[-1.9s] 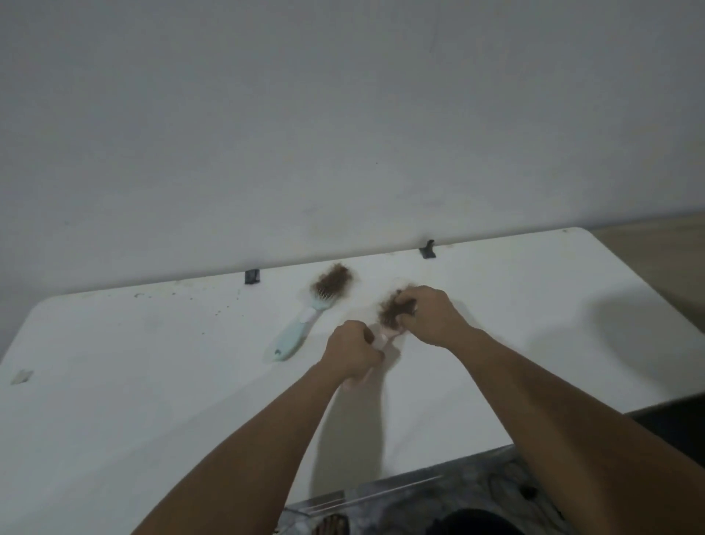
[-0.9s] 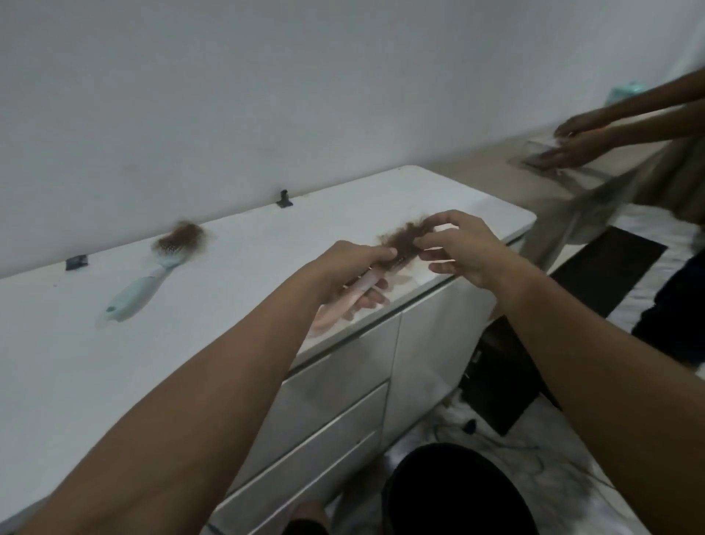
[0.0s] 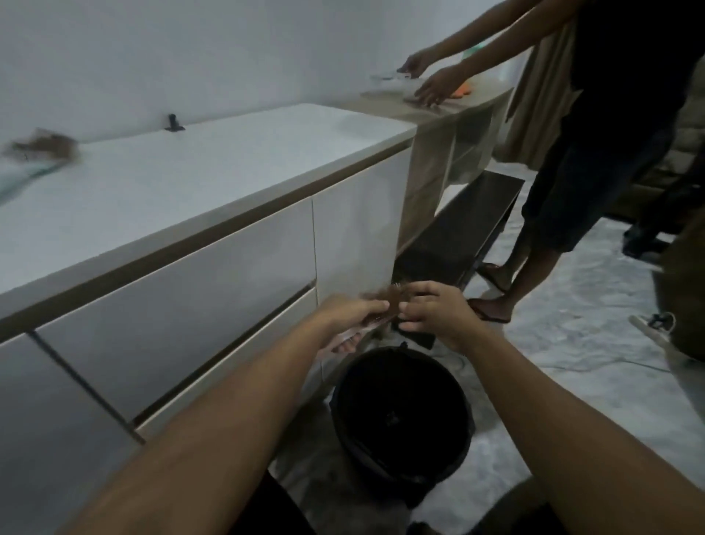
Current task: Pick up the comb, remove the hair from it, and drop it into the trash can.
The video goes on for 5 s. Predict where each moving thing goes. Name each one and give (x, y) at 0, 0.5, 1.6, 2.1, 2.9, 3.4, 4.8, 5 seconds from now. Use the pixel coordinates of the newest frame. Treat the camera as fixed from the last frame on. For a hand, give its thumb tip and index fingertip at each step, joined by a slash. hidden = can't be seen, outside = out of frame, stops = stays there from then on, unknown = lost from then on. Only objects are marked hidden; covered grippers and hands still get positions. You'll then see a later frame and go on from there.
pink hairbrush: (369, 320) (380, 362) (380, 392) (377, 388) (380, 384) (379, 383) (375, 375) (378, 374)
clump of brown hair: (392, 300) (393, 349) (393, 380) (393, 373) stops
left hand: (389, 303)/(375, 324) (385, 356)/(371, 376) (386, 380)/(364, 404) (381, 375)/(365, 402) (384, 371)/(372, 395) (381, 373)/(369, 396) (378, 372)/(365, 384) (381, 372)/(365, 385)
right hand: (400, 309)/(402, 293) (409, 356)/(402, 338) (405, 375)/(402, 372) (399, 386)/(393, 364) (399, 381)/(404, 371) (430, 366)/(424, 367) (410, 377)/(411, 370) (418, 374)/(415, 369)

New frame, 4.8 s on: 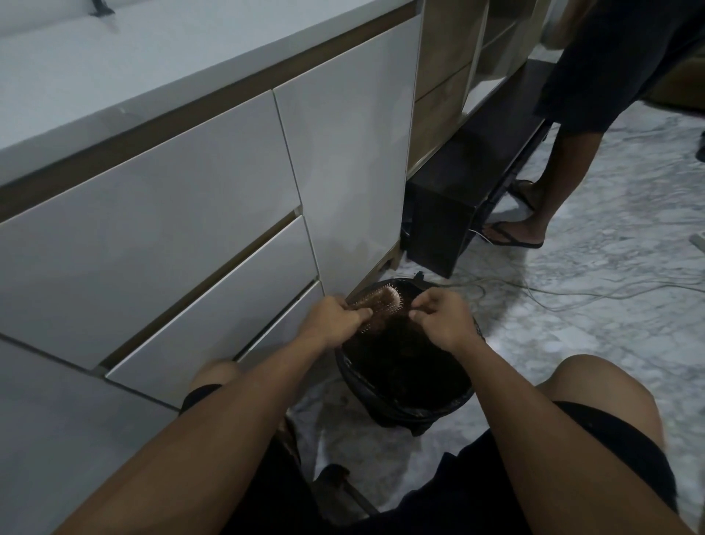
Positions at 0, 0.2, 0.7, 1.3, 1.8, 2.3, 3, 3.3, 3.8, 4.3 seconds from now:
left hand: (372, 309)/(358, 322) (375, 309)/(358, 323) (378, 314)/(364, 322) (374, 313)/(358, 323) (375, 312)/(363, 321) (366, 318)/(356, 328) (367, 315)/(363, 330) (372, 313)/(367, 326) (367, 316)/(362, 331) (379, 296)/(365, 325)
right hand: (410, 314)/(411, 307) (420, 311)/(415, 305) (405, 306)/(399, 302) (407, 303)/(400, 296) (404, 308)/(403, 285) (419, 299)/(411, 290) (411, 304)/(404, 293) (384, 321)/(380, 303) (410, 308)/(402, 290) (390, 314)/(379, 305)

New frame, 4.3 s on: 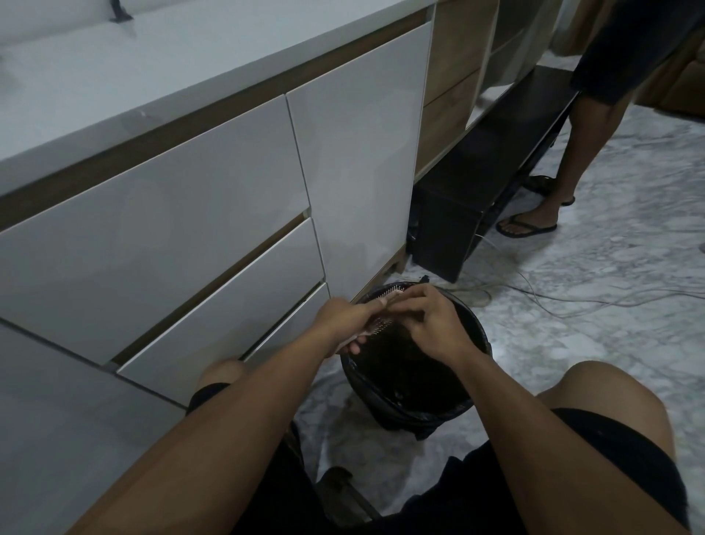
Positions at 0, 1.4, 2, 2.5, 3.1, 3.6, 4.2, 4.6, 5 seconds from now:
pink hairbrush: (372, 317) (378, 303) (381, 304) (380, 309) (378, 316) (373, 317) (373, 317) (374, 320) (381, 323)
clump of brown hair: (400, 315) (406, 308) (413, 312) (412, 319) (413, 324) (407, 309) (408, 307) (414, 313) (409, 313)
left hand: (386, 299)/(371, 327) (382, 292)/(369, 319) (381, 306)/(377, 321) (380, 311)/(378, 325) (375, 322)/(379, 324) (383, 320)/(384, 325) (369, 331)/(378, 327) (373, 331)/(378, 322) (382, 332)/(388, 321)
right hand: (396, 316)/(385, 307) (391, 321)/(402, 292) (411, 317)/(412, 293) (419, 302)/(409, 296) (421, 302)/(413, 296) (402, 320)/(399, 290) (395, 321)/(397, 290) (422, 298)/(415, 292) (391, 312)/(393, 291)

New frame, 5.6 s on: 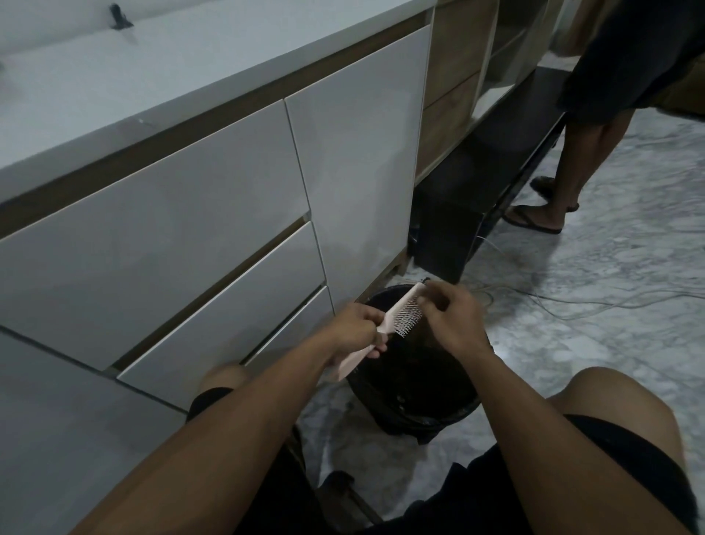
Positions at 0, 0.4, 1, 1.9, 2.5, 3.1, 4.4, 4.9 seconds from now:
pink hairbrush: (384, 328) (389, 329) (386, 328) (387, 323) (383, 324) (375, 314) (370, 301) (372, 308)
clump of brown hair: (425, 322) (433, 315) (429, 318) (423, 316) (432, 318) (436, 319) (429, 330) (414, 333)
left hand: (378, 342)/(391, 329) (382, 345)/(395, 332) (379, 341)/(392, 327) (382, 333)/(390, 323) (378, 336)/(384, 324) (371, 326)/(377, 317) (367, 315)/(374, 302) (369, 319)/(375, 309)
right hand: (418, 299)/(422, 284) (446, 303)/(438, 293) (424, 300)/(424, 289) (412, 305)/(416, 295) (429, 299)/(431, 288) (447, 310)/(442, 303) (441, 332)/(439, 331) (413, 350)/(421, 332)

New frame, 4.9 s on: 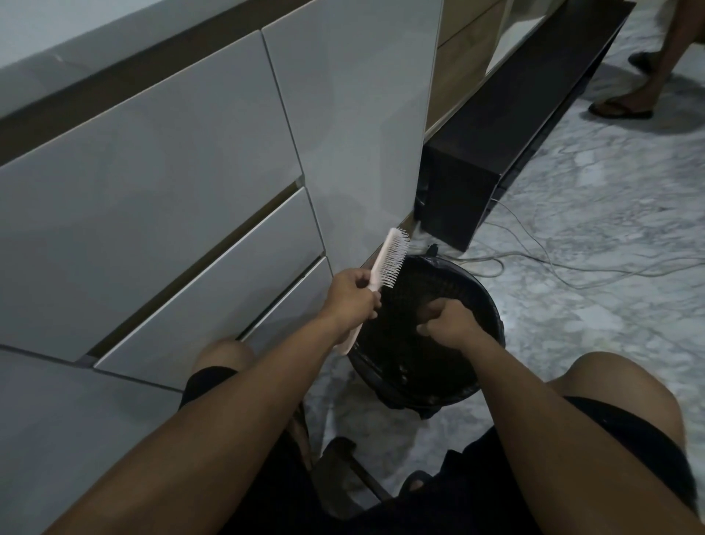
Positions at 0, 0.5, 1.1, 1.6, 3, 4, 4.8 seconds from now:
pink hairbrush: (374, 285) (382, 297) (390, 304) (364, 288) (386, 315) (378, 310) (385, 317)
clump of brown hair: (420, 311) (425, 313) (426, 322) (413, 365) hidden hidden hidden
left hand: (371, 298)/(378, 285) (378, 308)/(382, 295) (383, 319)/(391, 303) (361, 300)/(370, 293) (382, 334)/(391, 311) (373, 319)/(375, 304) (379, 321)/(389, 315)
right hand: (419, 330)/(428, 309) (422, 303)/(425, 294) (425, 298)/(438, 261) (430, 324)/(420, 329) (429, 276)/(434, 283) (478, 275)/(466, 282) (422, 281)/(426, 275)

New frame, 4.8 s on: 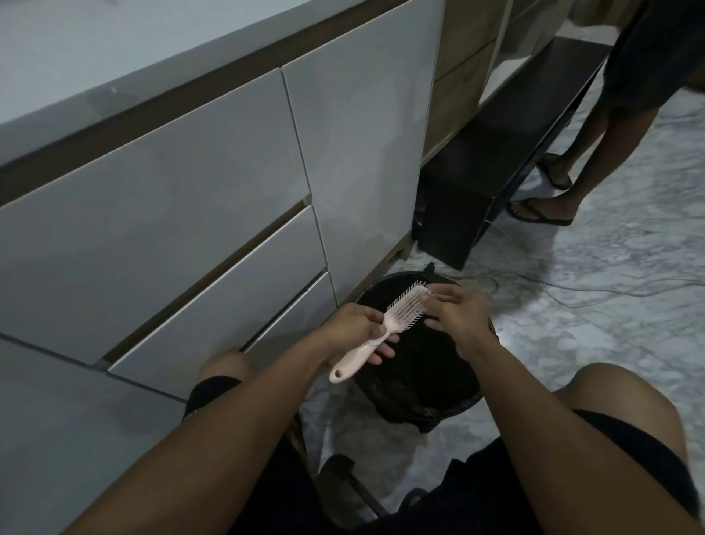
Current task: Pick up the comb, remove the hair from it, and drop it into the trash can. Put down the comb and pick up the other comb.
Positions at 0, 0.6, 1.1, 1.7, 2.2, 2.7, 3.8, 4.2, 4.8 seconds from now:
pink hairbrush: (386, 329) (387, 321) (363, 255) (176, 34) outside outside outside stops
left hand: (381, 332)/(390, 327) (385, 339)/(379, 327) (351, 270)/(353, 268) (163, 51)/(160, 57) outside outside outside outside outside
right hand: (422, 294)/(425, 289) (433, 288)/(434, 286) (416, 236)/(416, 230) outside outside outside outside outside outside

